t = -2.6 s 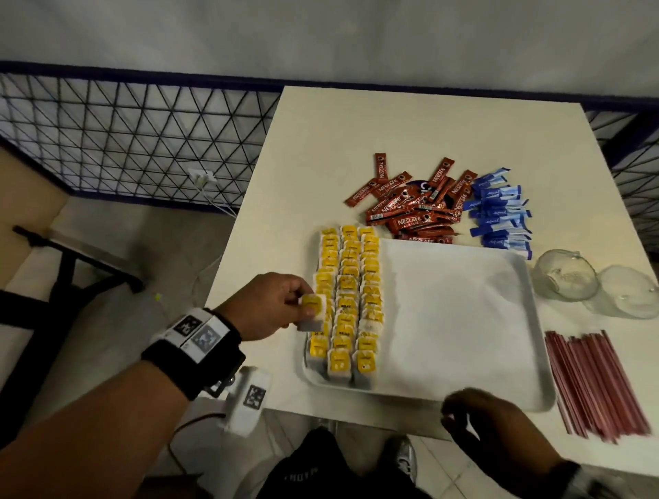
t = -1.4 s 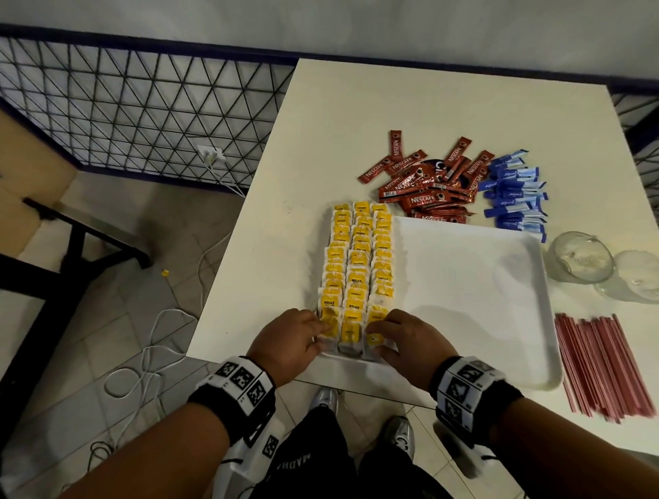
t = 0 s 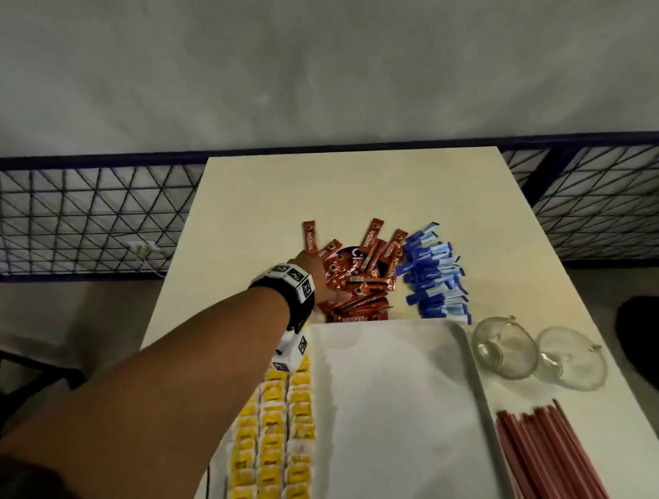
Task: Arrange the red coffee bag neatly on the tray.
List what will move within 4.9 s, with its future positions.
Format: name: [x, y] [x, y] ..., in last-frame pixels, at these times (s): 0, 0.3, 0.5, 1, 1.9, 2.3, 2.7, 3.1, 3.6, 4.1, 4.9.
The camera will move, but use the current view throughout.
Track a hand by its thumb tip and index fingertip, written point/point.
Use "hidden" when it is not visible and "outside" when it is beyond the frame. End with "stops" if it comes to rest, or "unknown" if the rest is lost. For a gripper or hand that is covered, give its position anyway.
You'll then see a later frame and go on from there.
bunch of red coffee sachets: hidden hidden hidden hidden hidden [298, 316] [233, 354] [227, 358] [225, 365] [260, 365] [281, 298]
red Nescafe sachet: hidden hidden hidden hidden hidden [380, 292] [358, 341] [338, 337] [324, 337] [326, 355] [326, 355]

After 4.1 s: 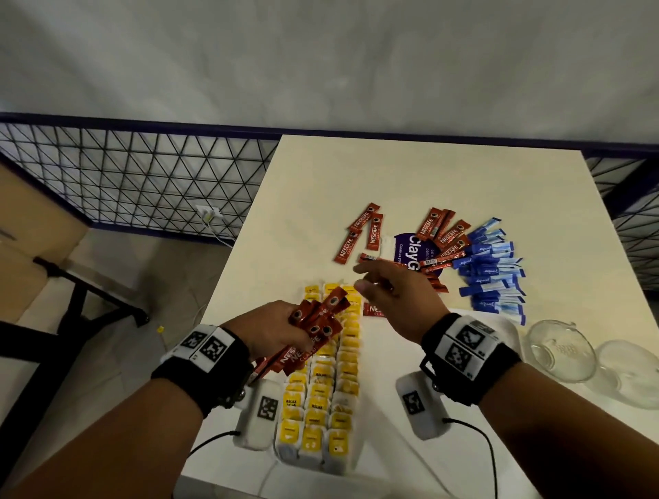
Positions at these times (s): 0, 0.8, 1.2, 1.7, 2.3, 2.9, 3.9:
bunch of red coffee sachets: [311, 327] [343, 271] [330, 280] [314, 293] [308, 294] [366, 313] [378, 282]
red Nescafe sachet: hidden [392, 284] [410, 303] [390, 323] stops
red Nescafe sachet: hidden [394, 371] [394, 371] [394, 371] [389, 376] [406, 318] [397, 327]
left hand: [310, 346]/[317, 339] [362, 282]/[362, 272] [342, 286]/[342, 290] [327, 301]/[327, 300] [324, 300]/[321, 300] [374, 330]/[376, 324] [391, 298]/[394, 289]
right hand: [356, 282]/[352, 271] [419, 282]/[416, 291] [440, 297]/[440, 305] [409, 318]/[417, 326] [396, 365]/[381, 355] [416, 314]/[406, 324] [398, 340]/[397, 346]

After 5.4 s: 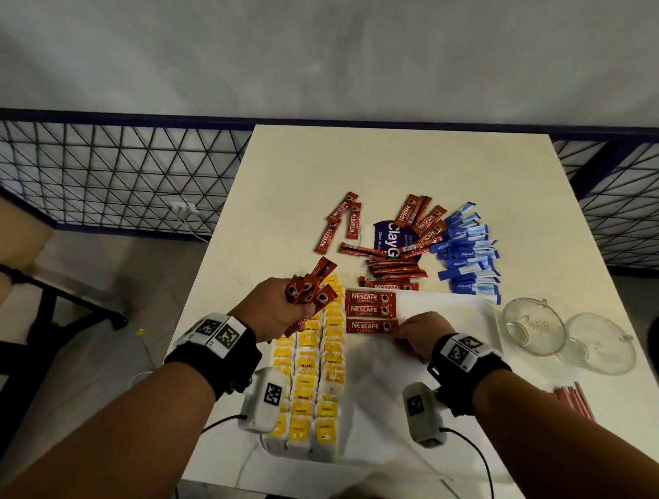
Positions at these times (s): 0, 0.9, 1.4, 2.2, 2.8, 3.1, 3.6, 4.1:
bunch of red coffee sachets: [310, 292] [319, 302] [316, 282] [325, 271] [299, 288] [295, 289] [300, 293] [329, 298]
red Nescafe sachet: hidden hidden [367, 262] [370, 290] [371, 341] stops
left hand: [314, 306]/[315, 303] [325, 325]/[328, 321] [330, 293]/[335, 289] [340, 281]/[340, 277] [311, 299]/[311, 300] [308, 300]/[308, 301] [314, 304]/[313, 304] [346, 316]/[344, 307]
right hand: [393, 332]/[398, 337] [363, 288]/[366, 293] [397, 267]/[390, 273] [397, 288]/[396, 291] [393, 336]/[398, 345] [388, 330]/[404, 348] [387, 329]/[404, 349] [357, 296]/[357, 303]

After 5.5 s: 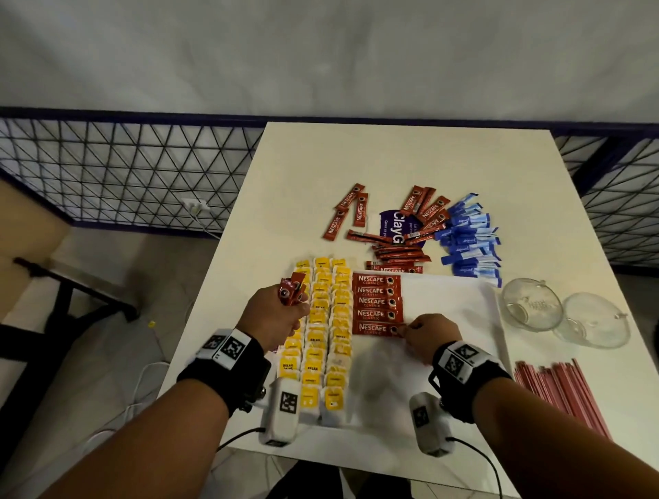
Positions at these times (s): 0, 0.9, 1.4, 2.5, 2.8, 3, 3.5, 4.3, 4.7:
bunch of red coffee sachets: [292, 292] [331, 309] [348, 303] [293, 318] [294, 317] [296, 317] [336, 326] [326, 302] [314, 310]
red Nescafe sachet: hidden hidden [385, 297] [378, 342] stops
red Nescafe sachet: hidden hidden hidden hidden hidden hidden hidden [377, 308] [403, 339]
left hand: [306, 305]/[306, 302] [349, 326]/[347, 322] [370, 308]/[371, 313] [312, 318]/[312, 323] [313, 318]/[314, 323] [315, 319]/[315, 322] [354, 347]/[351, 348] [348, 304]/[341, 318] [331, 315]/[326, 328]
right hand: [397, 326]/[407, 337] [375, 288]/[380, 301] [414, 287]/[411, 299] [394, 336]/[406, 351] [394, 335]/[406, 348] [394, 336]/[408, 349] [341, 310]/[355, 306] [400, 297]/[399, 306] [425, 333]/[427, 343]

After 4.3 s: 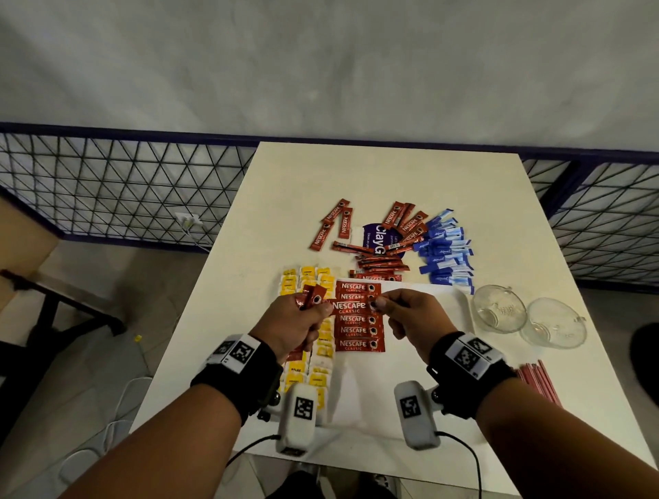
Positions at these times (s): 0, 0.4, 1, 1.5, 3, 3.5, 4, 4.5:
bunch of red coffee sachets: [309, 303] [298, 313] [278, 321] [280, 322] [299, 321] [289, 327] [289, 329] [299, 336]
red Nescafe sachet: [354, 308] [380, 339] [358, 360] [358, 357] [353, 359] stops
red Nescafe sachet: hidden hidden hidden hidden [370, 354] [359, 369] stops
left hand: [329, 306]/[322, 318] [314, 317]/[309, 330] [293, 326]/[287, 338] [296, 327]/[290, 340] [313, 329]/[310, 340] [306, 336]/[302, 347] [307, 340]/[304, 347] [308, 355]/[314, 349]
right hand: [376, 300]/[376, 308] [402, 335]/[403, 344] [377, 354]/[391, 361] [375, 351]/[392, 365] [395, 350]/[395, 355] [375, 367]/[391, 381] [374, 364]/[391, 380] [367, 336]/[383, 356]

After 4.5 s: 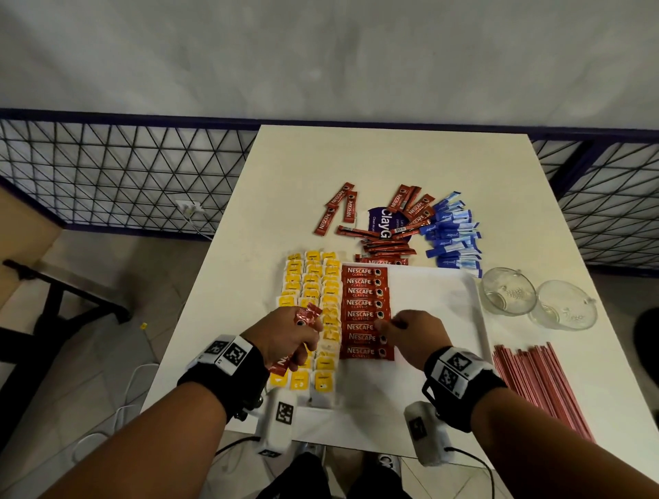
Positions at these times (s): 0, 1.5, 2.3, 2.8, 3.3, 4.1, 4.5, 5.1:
red Nescafe sachet: hidden hidden [268, 326] [267, 325] [268, 324] [320, 338] [361, 322] [371, 381]
left hand: [316, 338]/[321, 332] [283, 326]/[278, 336] [284, 327]/[278, 336] [283, 327]/[278, 335] [284, 327]/[279, 334] [329, 263]/[362, 305] [343, 315]/[343, 322] [275, 326]/[266, 350]
right hand: [375, 319]/[391, 338] [387, 360]/[396, 364] [372, 350]/[388, 358] [362, 360]/[354, 335] [360, 364]/[352, 342] [330, 308]/[333, 311] [381, 315]/[379, 320] [390, 375]/[398, 375]

